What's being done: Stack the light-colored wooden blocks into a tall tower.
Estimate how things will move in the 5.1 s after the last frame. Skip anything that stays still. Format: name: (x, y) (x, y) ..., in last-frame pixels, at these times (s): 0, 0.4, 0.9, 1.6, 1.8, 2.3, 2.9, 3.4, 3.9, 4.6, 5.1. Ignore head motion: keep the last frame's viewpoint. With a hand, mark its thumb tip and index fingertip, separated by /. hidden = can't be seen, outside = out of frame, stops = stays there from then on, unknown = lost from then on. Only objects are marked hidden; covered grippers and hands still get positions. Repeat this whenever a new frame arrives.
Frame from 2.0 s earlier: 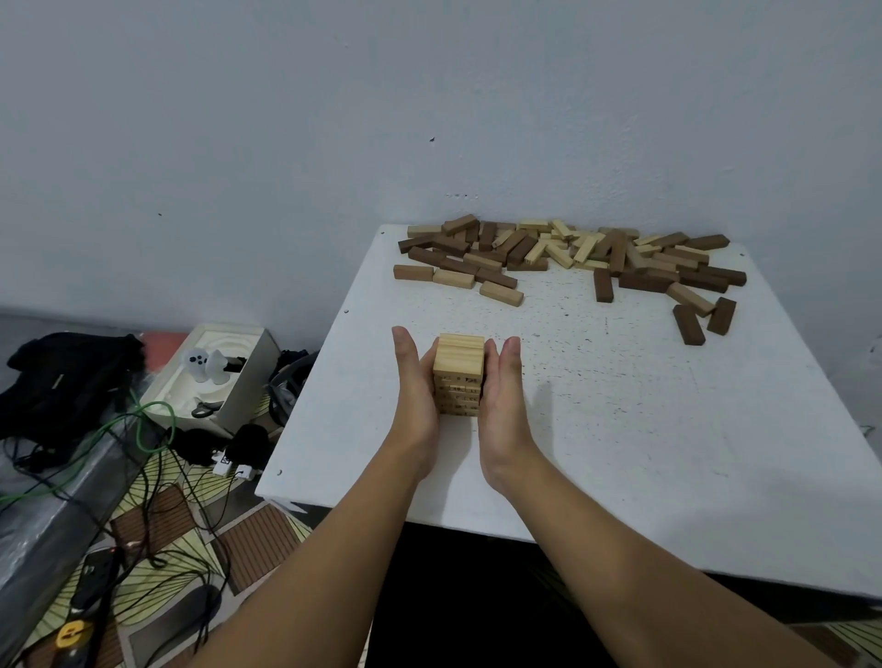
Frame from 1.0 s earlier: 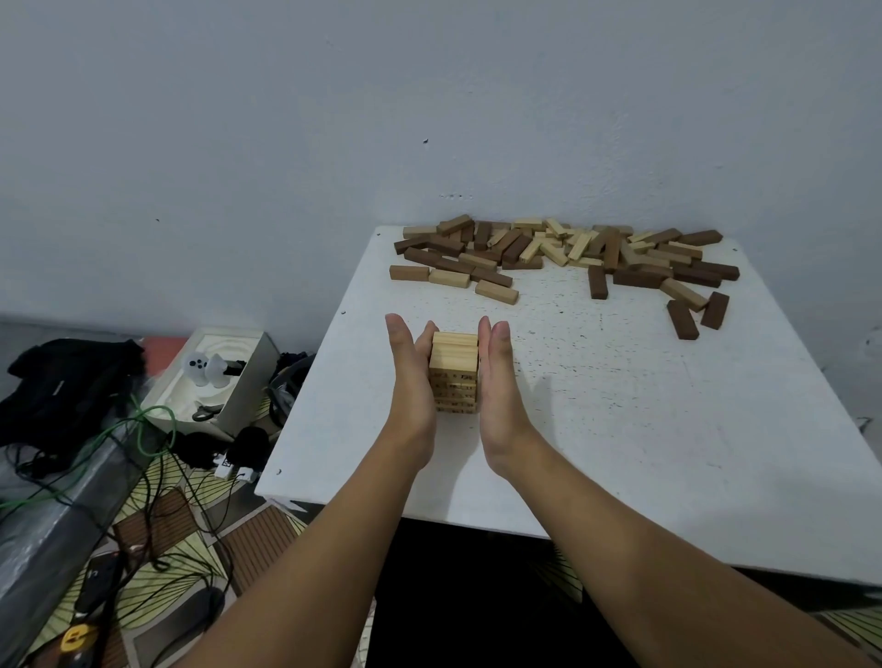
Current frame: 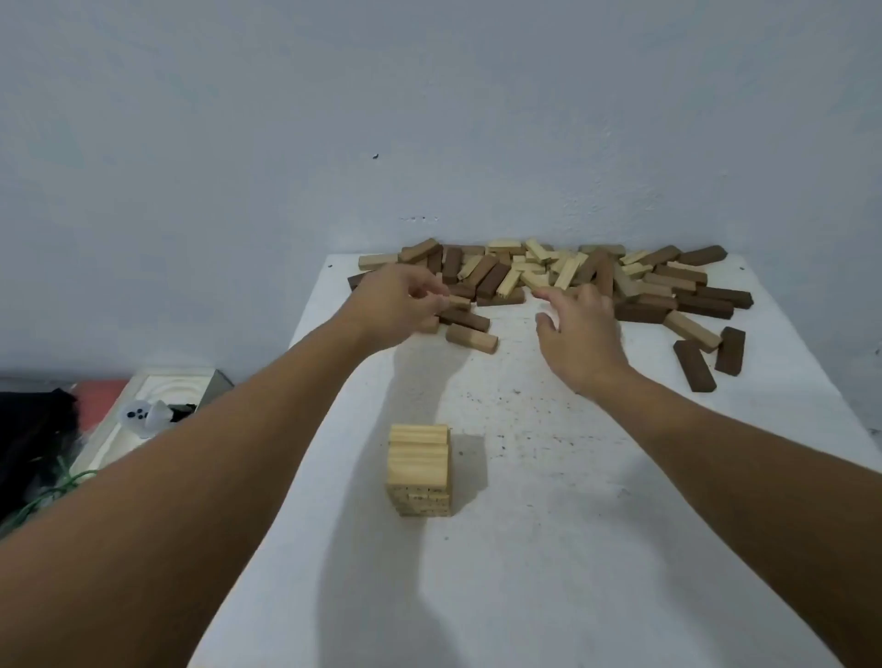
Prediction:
set of three light wooden blocks: (529, 281) (529, 281) (543, 289) (551, 310) (549, 312) (547, 314) (588, 382) (604, 435) (612, 518) stops
left hand: (446, 294)/(451, 295) (506, 308)/(505, 292) (541, 315)/(534, 304) (549, 326)/(537, 281) (552, 326)/(542, 289) (548, 333)/(542, 304) (592, 406)/(579, 370) (604, 466)/(602, 421) (602, 572)/(591, 486) (609, 562)/(601, 476) (628, 581)/(603, 522)
right hand: (543, 312)/(536, 288) (563, 316)/(548, 279) (563, 309)/(549, 293) (561, 316)/(552, 288) (561, 316)/(556, 290) (560, 319)/(557, 314) (601, 384)/(598, 314) (624, 451)/(634, 386) (637, 553)/(652, 464) (633, 553)/(633, 485) (632, 554)/(625, 482)

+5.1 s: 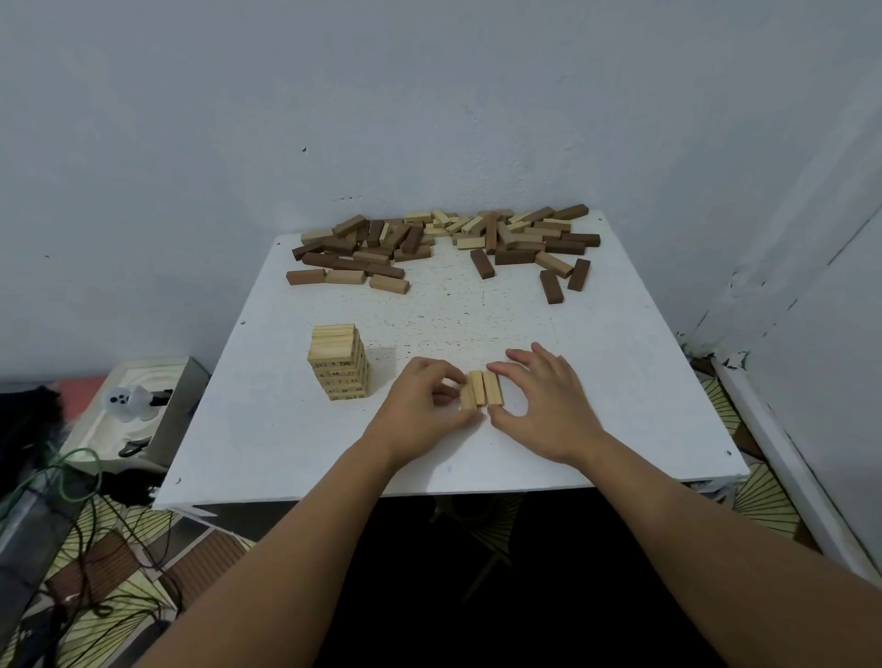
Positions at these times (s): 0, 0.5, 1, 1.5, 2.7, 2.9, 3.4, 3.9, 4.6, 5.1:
set of three light wooden blocks: (480, 388) (480, 387) (479, 388) (477, 388) (403, 307) (348, 315) (331, 329) (331, 336) stops
left hand: (481, 414)/(468, 382) (479, 411)/(472, 368) (471, 405)/(469, 367) (480, 405)/(476, 370) (403, 332)/(406, 280) (347, 340)/(350, 291) (324, 345)/(331, 305) (323, 353)/(332, 312) (312, 367)/(317, 314) (317, 362)/(324, 318)
right hand: (491, 404)/(489, 362) (489, 403)/(489, 362) (489, 401)/(490, 359) (483, 405)/(484, 366) (405, 333)/(407, 285) (350, 337)/(352, 290) (330, 347)/(335, 306) (331, 353)/(337, 315) stops

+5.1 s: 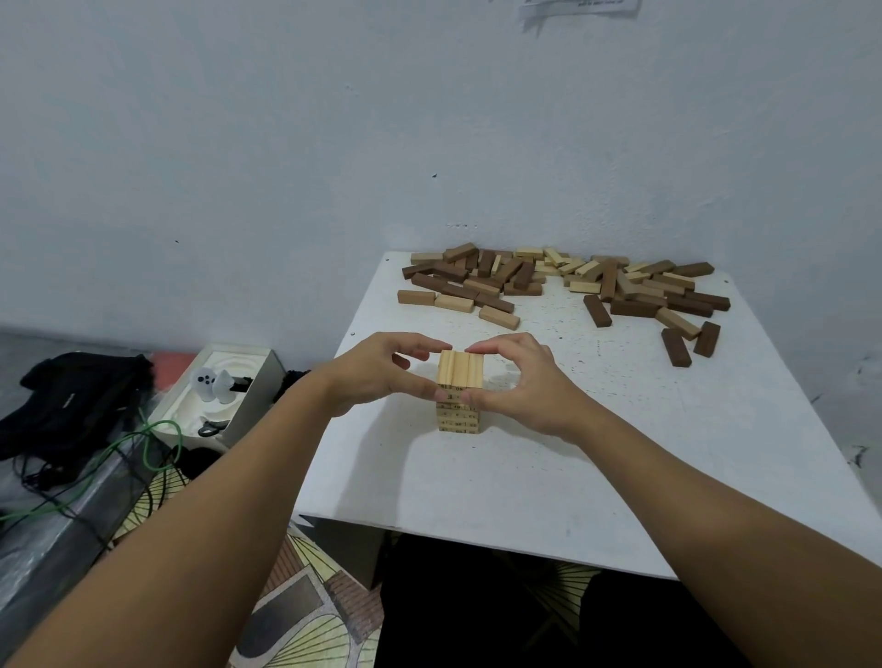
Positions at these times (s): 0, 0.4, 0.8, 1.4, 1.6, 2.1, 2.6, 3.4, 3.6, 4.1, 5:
set of three light wooden blocks: hidden hidden (585, 281) (585, 281) (585, 281) (585, 281) (580, 283) (577, 284) (583, 283) (590, 291) (613, 398)
left hand: (447, 395)/(453, 349) (447, 394)/(453, 353) (429, 389)/(420, 316) (596, 325)/(594, 311) (612, 329)/(605, 309) (581, 295)/(582, 275) (574, 296)/(569, 285) (565, 294)/(550, 281) (576, 295)/(548, 281) (579, 300)/(552, 286) (620, 415)/(602, 377)
right hand: (462, 392)/(468, 349) (461, 390)/(466, 350) (533, 341)/(514, 336) (633, 378)/(628, 361) (655, 366)/(646, 346) (621, 314)/(611, 285) (603, 277)/(594, 262) (579, 283)/(581, 269) (585, 283)/(589, 276) (598, 287)/(598, 271) (629, 377)/(627, 380)

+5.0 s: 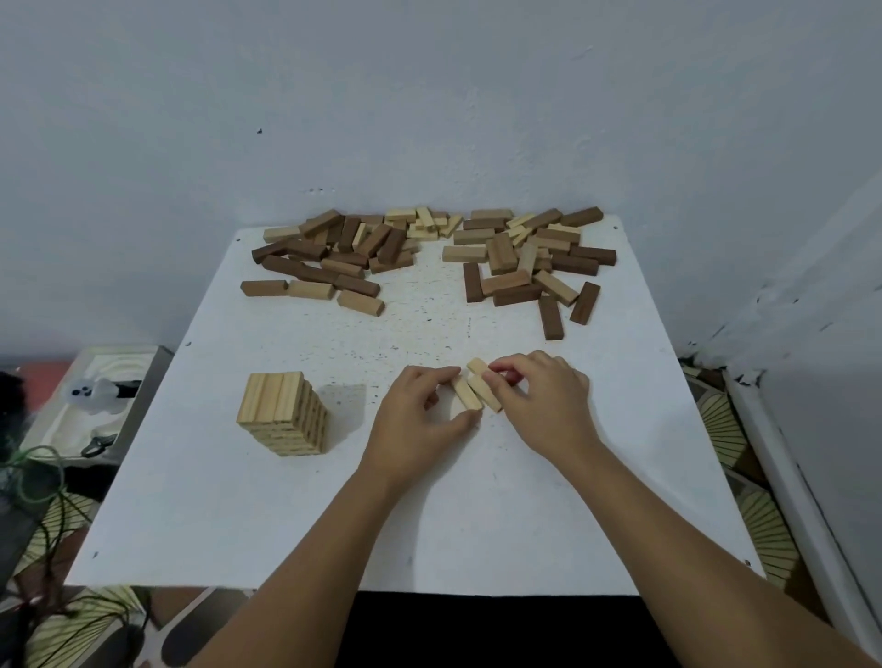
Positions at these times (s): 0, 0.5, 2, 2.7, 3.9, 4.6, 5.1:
set of three light wooden blocks: (478, 387) (472, 404) (471, 399) (473, 401) (463, 409) stops
left hand: (477, 411)/(461, 368) (482, 426)/(463, 378) (443, 401)/(451, 385) (450, 397)/(458, 376) (458, 437)/(453, 378) (450, 438)/(439, 412) (450, 436)/(433, 392)
right hand: (488, 367)/(491, 367) (486, 382)/(490, 353) (479, 426)/(484, 378) (473, 429)/(483, 384) (484, 441)/(488, 387) (481, 438)/(480, 400) (477, 440)/(483, 415)

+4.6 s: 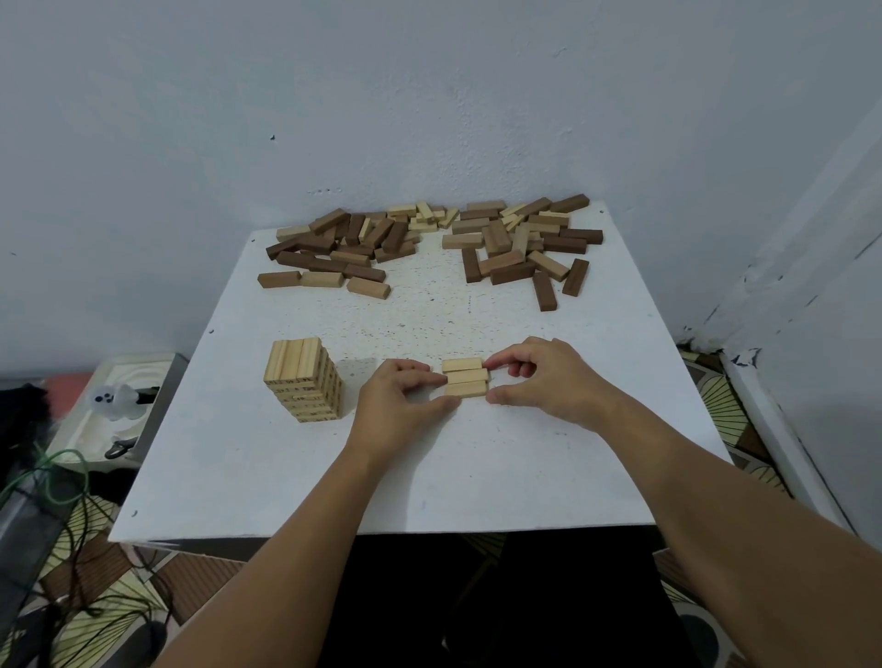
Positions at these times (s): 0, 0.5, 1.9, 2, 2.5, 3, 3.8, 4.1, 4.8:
set of three light wooden blocks: (466, 376) (463, 376) (464, 377) (463, 377) (465, 378) (470, 327) (282, 346) (286, 349) (289, 355)
left hand: (456, 397)/(445, 376) (456, 396)/(438, 359) (456, 397)/(444, 352) (456, 397)/(444, 351) (459, 396)/(447, 353) (463, 355)/(455, 302) (268, 373)/(269, 324) (273, 374)/(273, 326) (273, 380)/(275, 331)
right hand: (484, 395)/(482, 363) (481, 396)/(485, 375) (483, 388)/(477, 347) (483, 388)/(477, 347) (484, 391)/(478, 354) (485, 352)/(481, 303) (294, 369)/(295, 322) (296, 373)/(302, 327) (305, 376)/(307, 331)

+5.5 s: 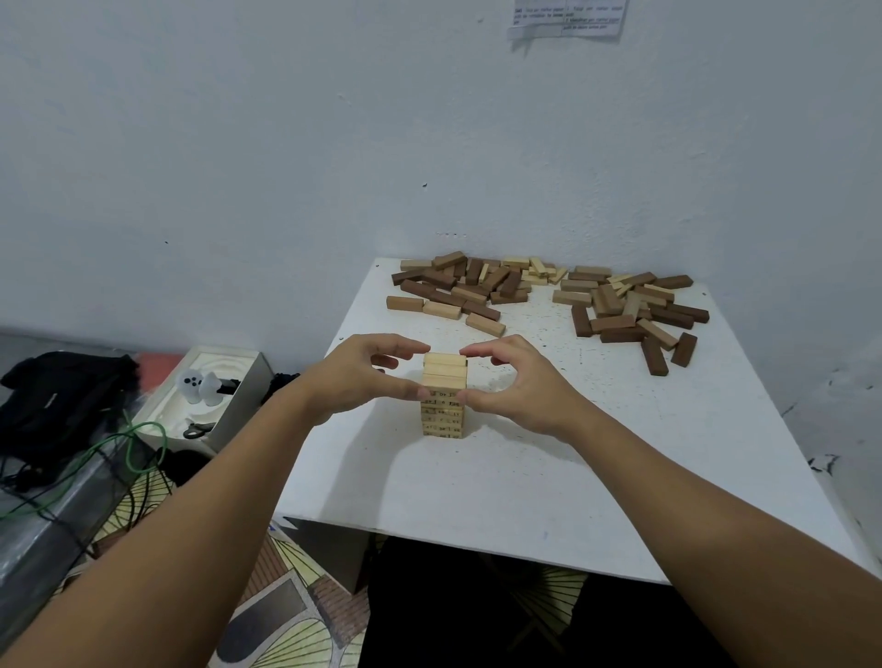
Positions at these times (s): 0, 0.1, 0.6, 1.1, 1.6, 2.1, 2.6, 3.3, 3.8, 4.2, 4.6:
light wooden blocks: hidden hidden hidden (619, 285) (619, 285) (619, 285) (619, 285) (612, 285) (609, 293) (623, 293) (637, 294)
left hand: (427, 392)/(430, 348) (427, 392)/(430, 348) (428, 396)/(431, 350) (423, 384)/(419, 324) (513, 300)/(509, 303) (607, 308)/(607, 293) (620, 314)/(606, 299) (602, 311)/(592, 290) (597, 293)/(592, 284) (613, 290)/(604, 291) (623, 298)/(609, 295)
right hand: (460, 392)/(462, 350) (459, 392)/(462, 349) (459, 393)/(464, 347) (472, 371)/(474, 340) (579, 357)/(570, 341) (655, 329)/(639, 314) (642, 317)/(627, 292) (628, 285)/(620, 273) (617, 294)/(611, 284) (616, 293)/(624, 286) (643, 292)/(641, 286)

